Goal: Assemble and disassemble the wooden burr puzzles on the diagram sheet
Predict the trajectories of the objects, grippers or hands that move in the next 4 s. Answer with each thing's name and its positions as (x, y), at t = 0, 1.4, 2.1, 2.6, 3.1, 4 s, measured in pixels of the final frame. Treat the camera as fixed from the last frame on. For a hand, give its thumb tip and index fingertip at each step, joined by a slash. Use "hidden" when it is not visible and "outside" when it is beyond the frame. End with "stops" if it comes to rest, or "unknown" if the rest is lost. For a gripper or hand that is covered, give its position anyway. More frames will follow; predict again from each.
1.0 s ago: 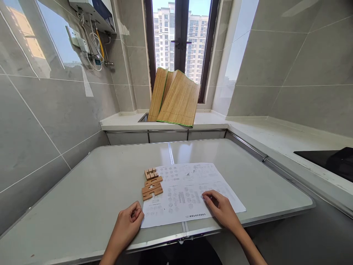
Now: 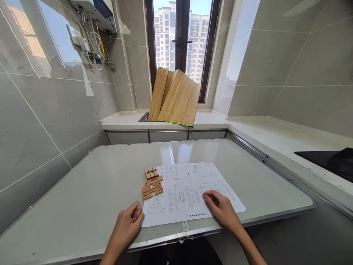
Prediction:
light wooden block burr puzzle: (151, 174) (151, 174) (154, 170) (160, 168) (195, 195) (194, 193)
left hand: (141, 215)/(134, 220) (142, 213)/(135, 219) (160, 173)/(157, 165) (167, 172)/(163, 161) (203, 214)/(200, 182) (194, 204)/(191, 183)
right hand: (206, 196)/(203, 198) (206, 196)/(203, 198) (206, 195)/(203, 197) (207, 195)/(203, 196) (204, 199)/(202, 197) (195, 201)/(198, 186)

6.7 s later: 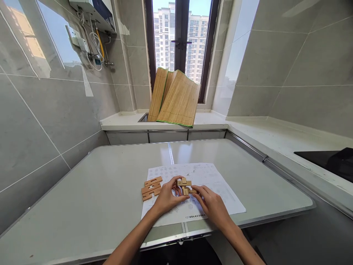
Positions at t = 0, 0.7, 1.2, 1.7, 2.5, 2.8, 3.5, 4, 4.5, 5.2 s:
light wooden block burr puzzle: (185, 187) (188, 194) (185, 192) (184, 193) (185, 192) (186, 192) (210, 171) (215, 171) stops
flat brown slotted puzzle piece: (153, 181) (153, 181) (153, 181) (153, 181) (153, 181) (153, 181) (153, 181) (153, 181) (153, 181) (186, 184)
flat brown notched puzzle piece: (151, 188) (151, 188) (151, 188) (151, 188) (151, 188) (151, 188) (151, 188) (151, 188) (151, 188) (187, 191)
flat brown notched puzzle piece: (152, 194) (152, 194) (152, 194) (152, 194) (152, 194) (152, 194) (152, 194) (152, 194) (152, 194) (190, 198)
left hand: (190, 198)/(185, 180) (192, 208)/(188, 188) (192, 206)/(185, 187) (191, 207)/(184, 190) (191, 211)/(188, 186) (190, 208)/(188, 183) (189, 198)/(186, 184) (181, 200)/(184, 196) (151, 198)/(148, 182) (187, 190)/(181, 188)
right hand: (196, 194)/(192, 189) (195, 198)/(194, 195) (193, 195)/(193, 194) (192, 196)/(191, 196) (195, 193)/(193, 199) (196, 193)/(196, 207) (214, 169)/(215, 178) (218, 173)/(222, 184) (201, 196)/(203, 204) (201, 197)/(201, 197)

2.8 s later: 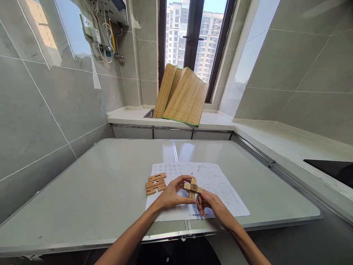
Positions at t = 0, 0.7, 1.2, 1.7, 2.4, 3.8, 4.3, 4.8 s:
light wooden block burr puzzle: (192, 188) (215, 170) (221, 171) stops
flat brown slotted puzzle piece: (158, 177) (158, 177) (158, 177) (158, 176) (191, 181) (183, 168) (184, 170) (188, 174)
flat brown notched puzzle piece: (156, 183) (156, 183) (156, 183) (156, 182) (192, 188) (190, 176) stops
flat brown notched puzzle piece: (156, 189) (156, 189) (156, 189) (157, 188) (197, 195) (191, 191) stops
left hand: (195, 205)/(194, 181) (194, 195)/(191, 182) (186, 197)/(189, 193) (155, 192)/(152, 177) (191, 187)/(186, 185) (181, 169)/(183, 171) (183, 174)/(186, 167) (186, 179)/(191, 169)
right hand: (202, 191)/(201, 204) (220, 168)/(219, 178) (223, 173)/(226, 184) (206, 194)/(207, 202) (206, 195)/(205, 196) (196, 181)/(195, 183) stops

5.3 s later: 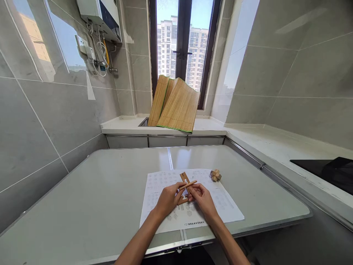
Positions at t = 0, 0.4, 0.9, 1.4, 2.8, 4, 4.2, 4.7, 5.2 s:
flat brown slotted puzzle piece: (188, 185) (187, 185) (189, 183) (182, 180) (181, 180) (186, 190) stops
flat brown notched puzzle piece: (187, 183) (187, 183) (189, 180) (183, 177) (182, 179) (192, 190) (193, 192) stops
flat brown notched puzzle piece: (184, 200) (184, 200) (184, 200) (183, 200) (185, 197) (183, 187) (184, 189) (185, 193) (188, 194)
left hand: (183, 191)/(188, 185) (183, 191)/(188, 186) (187, 190)/(185, 180) (184, 184)/(186, 183) (182, 183)/(184, 184) (181, 195)/(186, 197) (182, 195)/(185, 199) (182, 196)/(184, 200) (185, 196)/(189, 196)
right hand: (190, 188)/(191, 189) (189, 189)/(190, 189) (192, 187)/(190, 185) (187, 192)/(186, 189) (184, 196)/(186, 200) (183, 178)/(182, 177) (183, 182)/(183, 181) (186, 185)/(185, 184) (187, 185)/(190, 187)

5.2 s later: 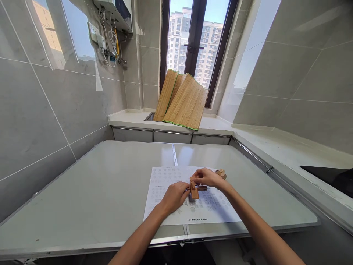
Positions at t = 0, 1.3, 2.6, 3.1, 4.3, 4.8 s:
flat brown notched puzzle piece: (194, 189) (190, 179) (190, 181) (193, 185) (195, 189) (197, 191)
right hand: (192, 180)/(194, 182) (193, 167)/(192, 171) (188, 173)/(194, 177) (188, 183)/(193, 182) (191, 180)/(193, 183) (195, 183)/(197, 186)

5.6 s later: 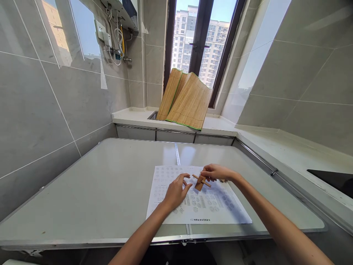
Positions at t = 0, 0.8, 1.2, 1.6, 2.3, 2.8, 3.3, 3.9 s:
flat brown slotted puzzle piece: (202, 181) (213, 167) (214, 167) (215, 166) stops
flat brown notched puzzle piece: (202, 181) (213, 168) (214, 168) (215, 168) (217, 169) stops
flat brown notched puzzle piece: (200, 183) (212, 168) (213, 168) (213, 168) (217, 168) stops
left hand: (191, 185)/(192, 178) (190, 185)/(192, 185) (190, 185)/(192, 185) (190, 185)/(192, 185) (193, 191)/(194, 192) stops
right hand: (199, 175)/(207, 179) (216, 164)/(217, 167) (219, 165)/(219, 168) (215, 171)/(213, 169) (203, 187)/(199, 187) stops

